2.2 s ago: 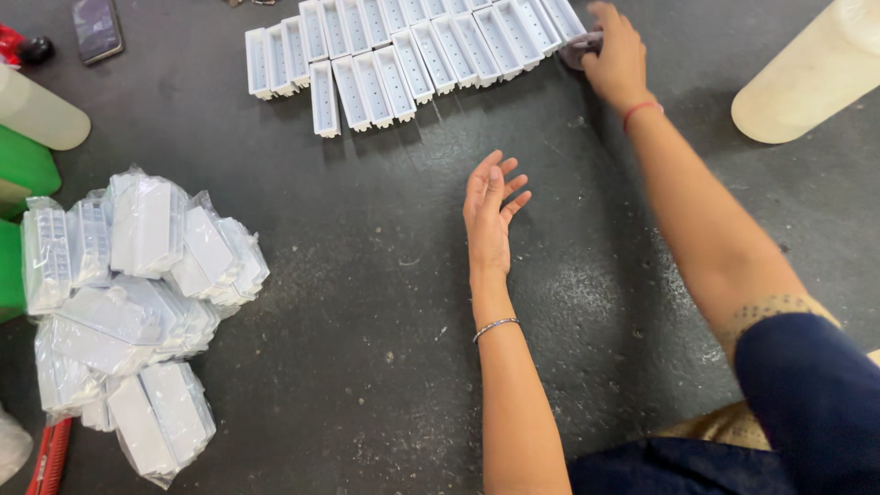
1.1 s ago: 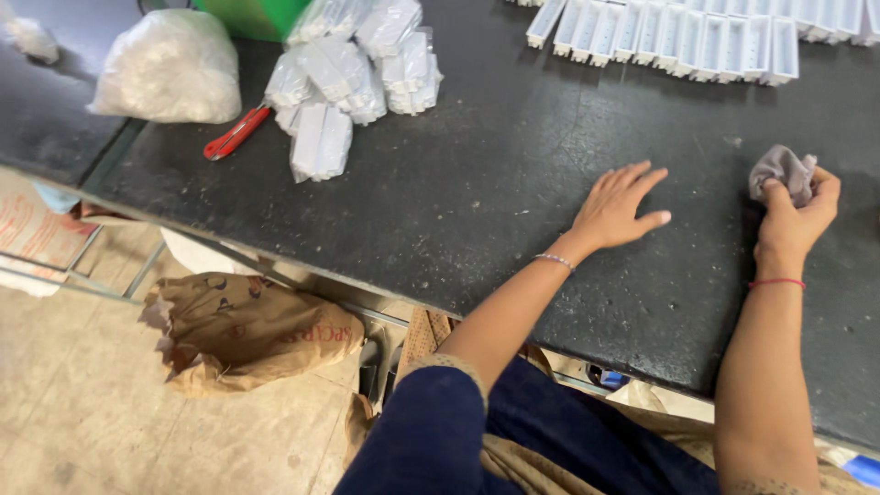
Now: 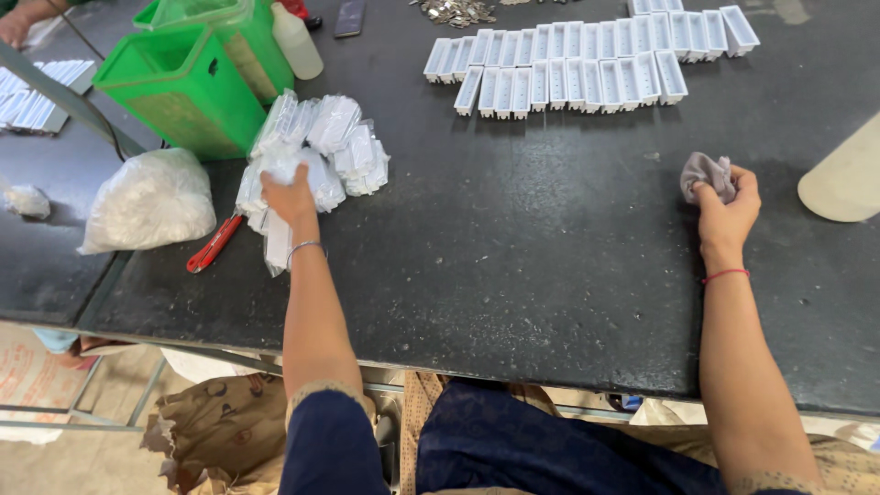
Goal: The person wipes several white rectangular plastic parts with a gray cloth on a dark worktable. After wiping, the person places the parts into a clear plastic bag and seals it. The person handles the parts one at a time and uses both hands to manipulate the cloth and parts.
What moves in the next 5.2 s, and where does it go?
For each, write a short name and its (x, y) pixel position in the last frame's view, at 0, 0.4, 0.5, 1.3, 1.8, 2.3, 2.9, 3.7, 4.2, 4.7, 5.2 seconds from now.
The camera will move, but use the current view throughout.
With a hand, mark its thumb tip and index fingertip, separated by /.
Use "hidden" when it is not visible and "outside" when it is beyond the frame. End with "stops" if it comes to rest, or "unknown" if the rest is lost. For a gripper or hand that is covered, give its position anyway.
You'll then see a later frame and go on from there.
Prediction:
gray cloth: (705, 177) (761, 171) (762, 170) (754, 210) stops
clear bag of white plastic parts: (283, 166) (405, 157) (471, 162) (596, 195) (617, 204) (601, 199) (599, 195) (601, 201) (596, 202) (596, 201) (606, 200)
left hand: (304, 144)/(248, 155) (389, 170)/(402, 157) (452, 177)/(467, 165) (592, 211)/(588, 184) (604, 211)/(606, 192) (596, 216)/(578, 191) (586, 199)/(582, 182) (581, 208)/(579, 200) (568, 203)/(565, 200) (571, 206)/(570, 198) (585, 216)/(581, 211)
right hand: (697, 172)/(721, 155) (756, 188)/(769, 163) (764, 192)/(771, 165) (635, 195)/(640, 175) (631, 203)/(637, 194) (599, 223)/(612, 183) (614, 220)/(607, 180) (596, 225)/(594, 193) (588, 229)/(582, 198) (590, 229)/(586, 199) (602, 229)/(599, 199)

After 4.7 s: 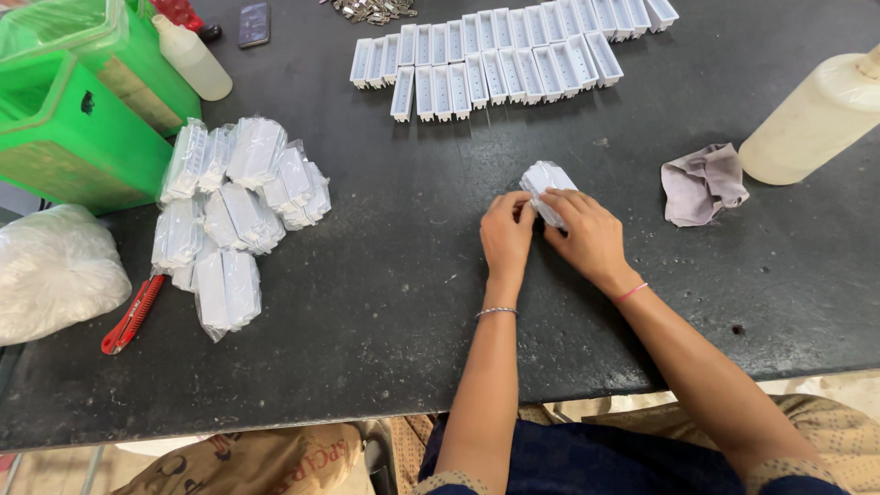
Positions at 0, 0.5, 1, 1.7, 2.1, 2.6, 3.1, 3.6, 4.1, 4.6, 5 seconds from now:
left hand: (529, 204)/(526, 195) (544, 211)/(539, 207) (547, 206)/(539, 201) (526, 198)/(522, 195) (547, 211)/(536, 208) (554, 212)/(541, 211) (555, 209)/(547, 207) (552, 203)/(548, 189) (545, 210)/(543, 203) (534, 208)/(529, 210) (527, 202)/(521, 205)
right hand: (552, 226)/(544, 196) (564, 223)/(557, 194) (565, 220)/(560, 191) (552, 222)/(544, 194) (561, 221)/(554, 198) (565, 220)/(561, 194) (570, 214)/(572, 187) (574, 212)/(574, 183) (566, 223)/(562, 196) (557, 224)/(548, 201) (554, 226)/(546, 201)

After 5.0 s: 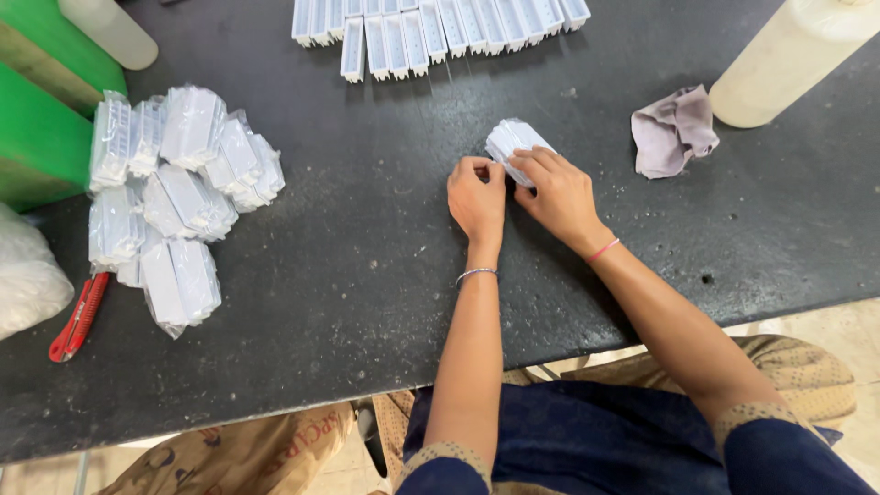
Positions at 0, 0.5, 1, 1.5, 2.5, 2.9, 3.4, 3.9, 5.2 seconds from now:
clear bag of white plastic parts: (523, 153) (524, 153) (517, 152) (528, 150) (526, 162) (535, 170) (535, 173) (528, 181) (521, 185)
left hand: (496, 162)/(489, 166) (503, 163)/(498, 161) (489, 156)/(489, 152) (506, 170)/(500, 167) (523, 157)/(513, 139) (532, 162)/(533, 143) (528, 170)/(527, 156) (521, 170)/(521, 162) (530, 168)/(526, 152)
right hand: (525, 186)/(515, 159) (530, 184)/(523, 158) (526, 181)/(522, 152) (535, 182)/(527, 157) (541, 156)/(538, 131) (554, 158)/(545, 147) (553, 157)/(557, 150) (545, 164)/(547, 158) (538, 169)/(539, 159)

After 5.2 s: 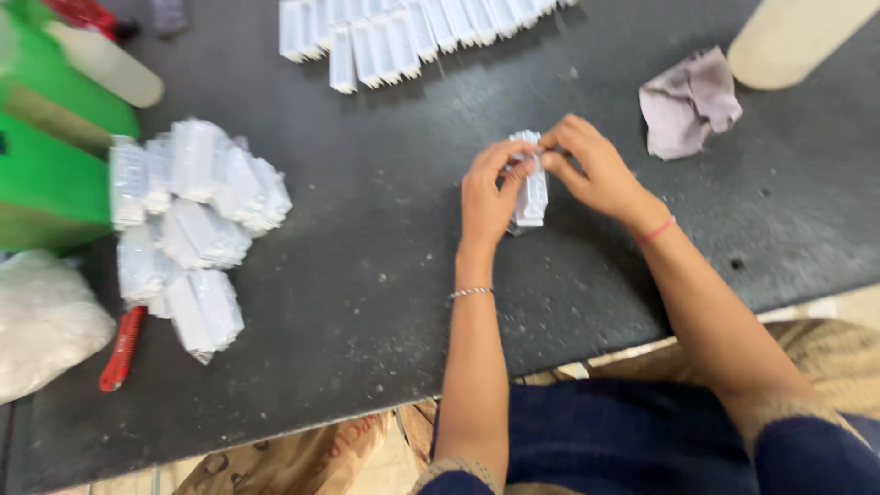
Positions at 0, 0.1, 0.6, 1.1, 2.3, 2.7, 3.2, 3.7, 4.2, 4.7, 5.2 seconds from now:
left hand: (533, 161)/(528, 145) (523, 154)/(516, 148) (503, 145)/(498, 148) (507, 146)/(501, 146) (512, 168)/(509, 163) (511, 174)/(507, 169) (516, 177)/(514, 172) (516, 187)/(513, 180) (514, 173)/(510, 167) (519, 174)/(516, 169) (532, 169)/(526, 163)
right hand: (542, 161)/(543, 150) (530, 184)/(532, 159) (523, 187)/(525, 175) (525, 173)/(519, 152) (539, 164)/(537, 158) (534, 167)/(534, 163) (540, 164)/(539, 157) (540, 170)/(536, 160) (550, 159)/(547, 158) (543, 161)/(545, 150) (552, 147)/(556, 144)

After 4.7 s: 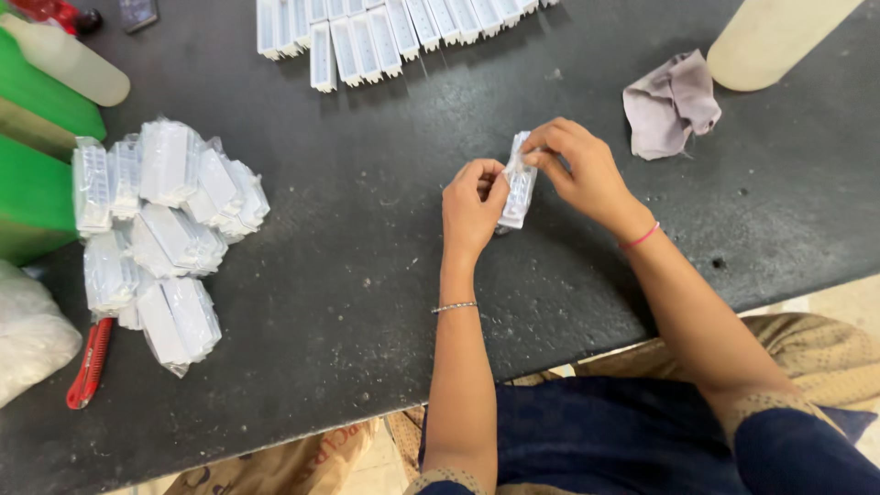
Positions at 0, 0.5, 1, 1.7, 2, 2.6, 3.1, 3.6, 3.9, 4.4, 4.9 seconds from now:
left hand: (504, 175)/(500, 170) (516, 170)/(511, 164) (520, 164)/(512, 147) (495, 154)/(485, 162) (487, 157)/(479, 156) (489, 163)/(481, 175) (503, 162)/(485, 147) (509, 169)/(492, 140) (521, 176)/(494, 131) (515, 175)/(483, 131) (503, 175)/(468, 147)
right hand: (527, 162)/(529, 151) (536, 148)/(540, 145) (540, 146)/(540, 145) (530, 157)/(533, 150) (529, 160)/(530, 153) (543, 147)/(547, 143) (528, 168)/(520, 152) (533, 168)/(526, 158) (542, 162)/(535, 155) (534, 170)/(534, 158) (528, 175)/(531, 169)

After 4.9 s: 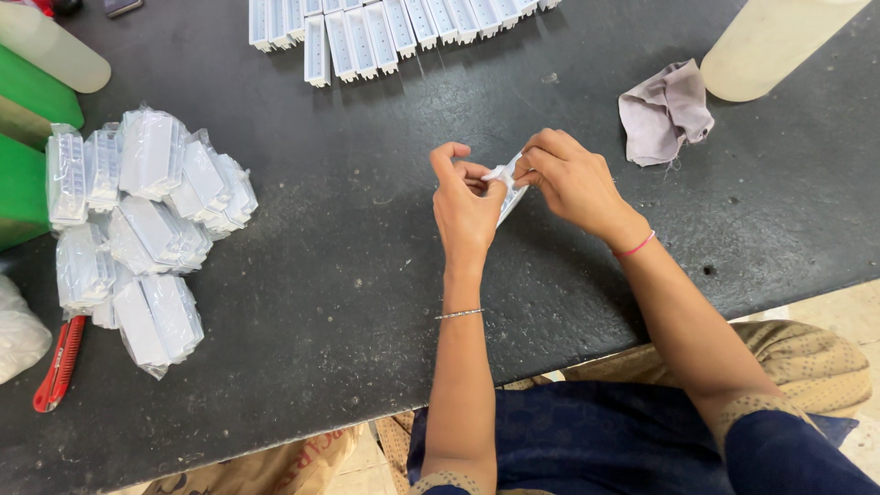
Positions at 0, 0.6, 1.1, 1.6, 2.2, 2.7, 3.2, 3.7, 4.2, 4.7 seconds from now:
clear bag of white plastic parts: (506, 190) (510, 173) (508, 181) (506, 178) (526, 188) (526, 185) (529, 186) (506, 174) (500, 179) (496, 173)
left hand: (498, 178)/(463, 148) (497, 170)/(471, 134) (501, 176)/(479, 125) (499, 172)/(464, 141) (507, 173)/(476, 145) (516, 173)/(494, 146) (517, 174)/(494, 146) (499, 169)/(470, 147) (477, 164)/(448, 149) (483, 164)/(465, 141)
right hand: (523, 178)/(526, 172) (531, 165)/(530, 158) (521, 172)/(524, 163) (524, 172)/(524, 167) (537, 156)/(534, 148) (531, 159)/(538, 152) (526, 167)/(534, 163) (521, 176)/(520, 164) (527, 176)/(526, 167) (512, 181)/(519, 167)

